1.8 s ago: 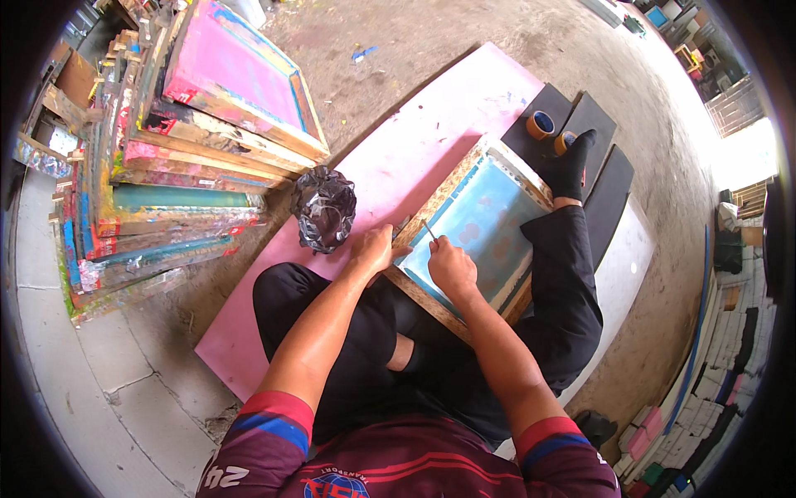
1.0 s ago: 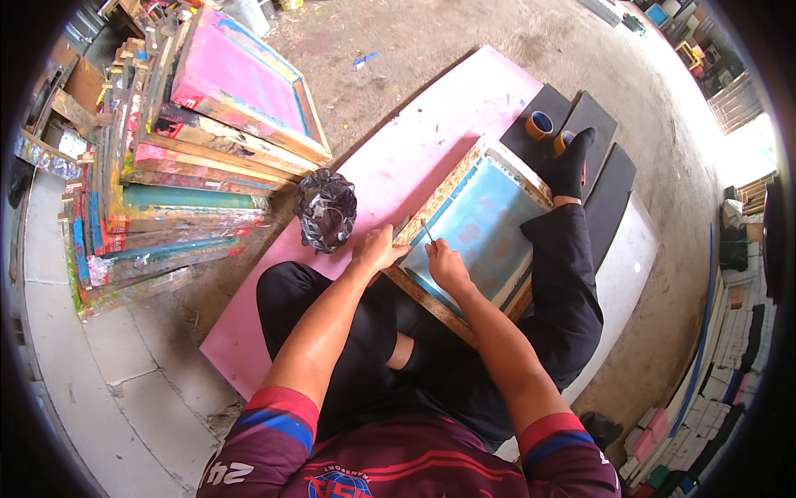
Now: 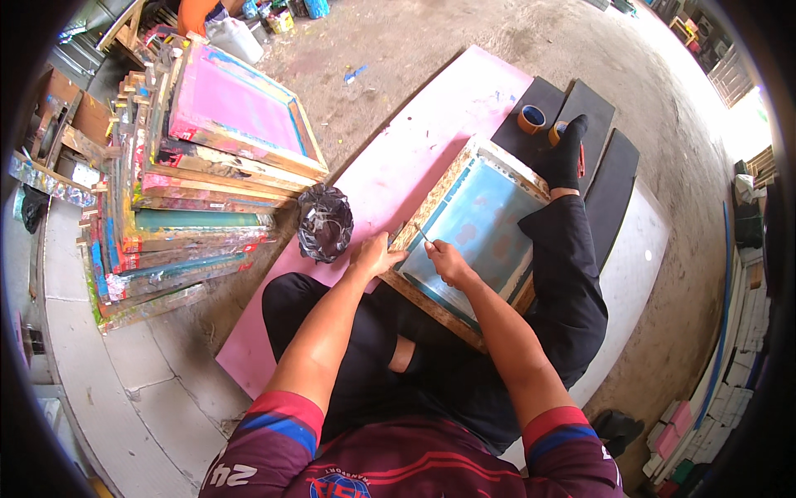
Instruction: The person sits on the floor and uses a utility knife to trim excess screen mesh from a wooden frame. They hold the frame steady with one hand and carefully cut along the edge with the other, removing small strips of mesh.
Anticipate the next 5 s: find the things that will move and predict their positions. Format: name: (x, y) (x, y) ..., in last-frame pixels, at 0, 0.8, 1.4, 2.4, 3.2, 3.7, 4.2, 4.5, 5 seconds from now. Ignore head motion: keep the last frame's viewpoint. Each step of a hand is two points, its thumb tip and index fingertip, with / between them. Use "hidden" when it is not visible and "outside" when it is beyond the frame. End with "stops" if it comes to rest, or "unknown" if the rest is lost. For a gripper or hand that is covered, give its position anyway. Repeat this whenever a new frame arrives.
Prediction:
right hand: (425, 244)/(429, 255) (421, 251)/(425, 245) (435, 258)/(435, 244) (436, 251)/(442, 251) (435, 253)/(442, 253) (431, 256)/(439, 259) (433, 253)/(438, 249) (427, 247)/(431, 249) (434, 248)/(437, 248)

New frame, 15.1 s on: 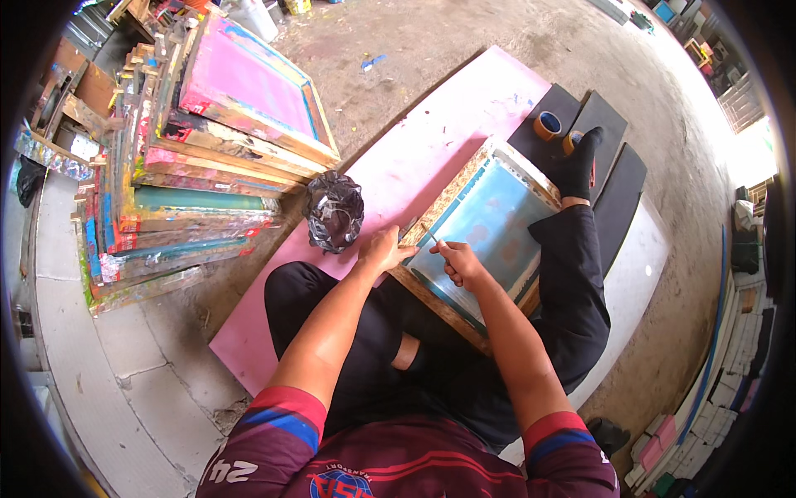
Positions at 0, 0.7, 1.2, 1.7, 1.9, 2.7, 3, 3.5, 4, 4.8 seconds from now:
right hand: (441, 242)/(433, 254) (441, 244)/(433, 246) (438, 255)/(437, 244) (435, 258)/(433, 244) (434, 259)/(433, 246) (426, 250)/(423, 235) (438, 259)/(436, 244) (433, 258)/(433, 244) (437, 259)/(442, 244) (432, 247)/(429, 238)

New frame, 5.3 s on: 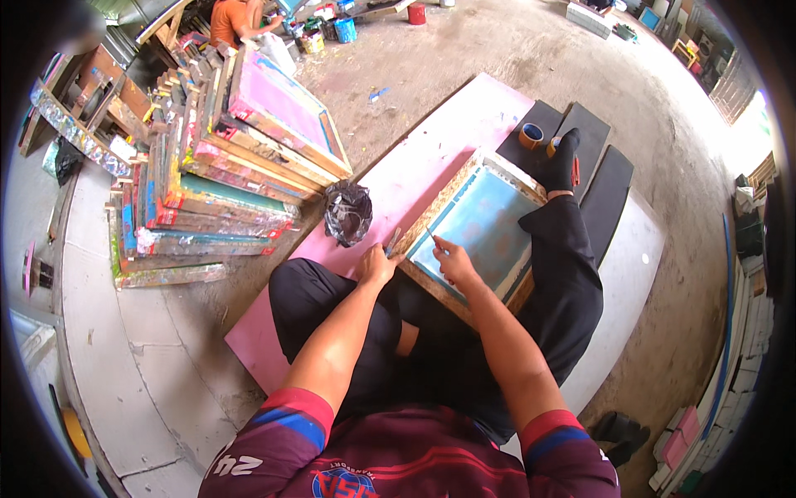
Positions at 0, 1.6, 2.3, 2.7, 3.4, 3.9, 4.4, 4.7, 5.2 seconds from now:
blue-handled pliers: (392, 243) (390, 250) (391, 260) (390, 256) stops
left hand: (402, 257)/(381, 251) (406, 264)/(393, 256) (405, 271)/(395, 261) (404, 266)/(394, 257) stops

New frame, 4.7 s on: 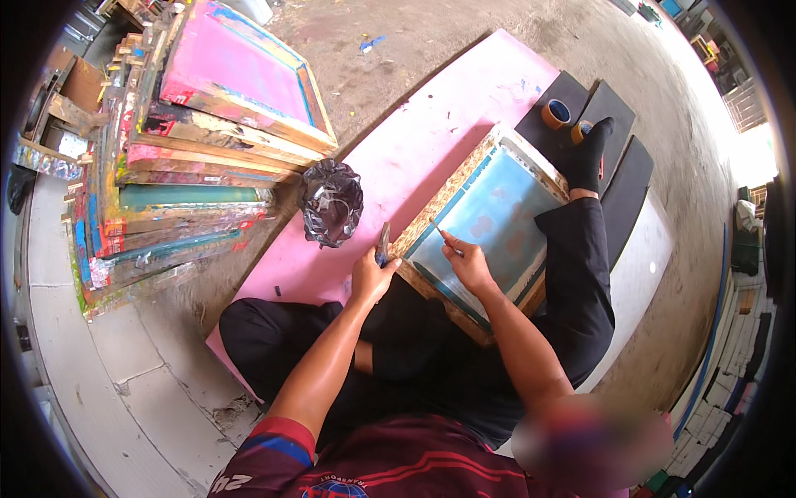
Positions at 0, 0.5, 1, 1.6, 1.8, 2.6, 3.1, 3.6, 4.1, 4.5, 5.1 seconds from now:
thin metal blade tool: (443, 233) (435, 226) (433, 225) (435, 227) (439, 229) (433, 232) (430, 231) (431, 231) (427, 234) stops
right hand: (443, 248)/(441, 231) (447, 253)/(442, 237) (444, 241)/(439, 230) (444, 235)/(438, 226) (447, 231)/(436, 228) (441, 253)/(438, 236) (442, 254)/(438, 237) (437, 241)/(434, 228) (438, 254)/(434, 239) (433, 255)/(429, 238) (431, 249)/(428, 231)

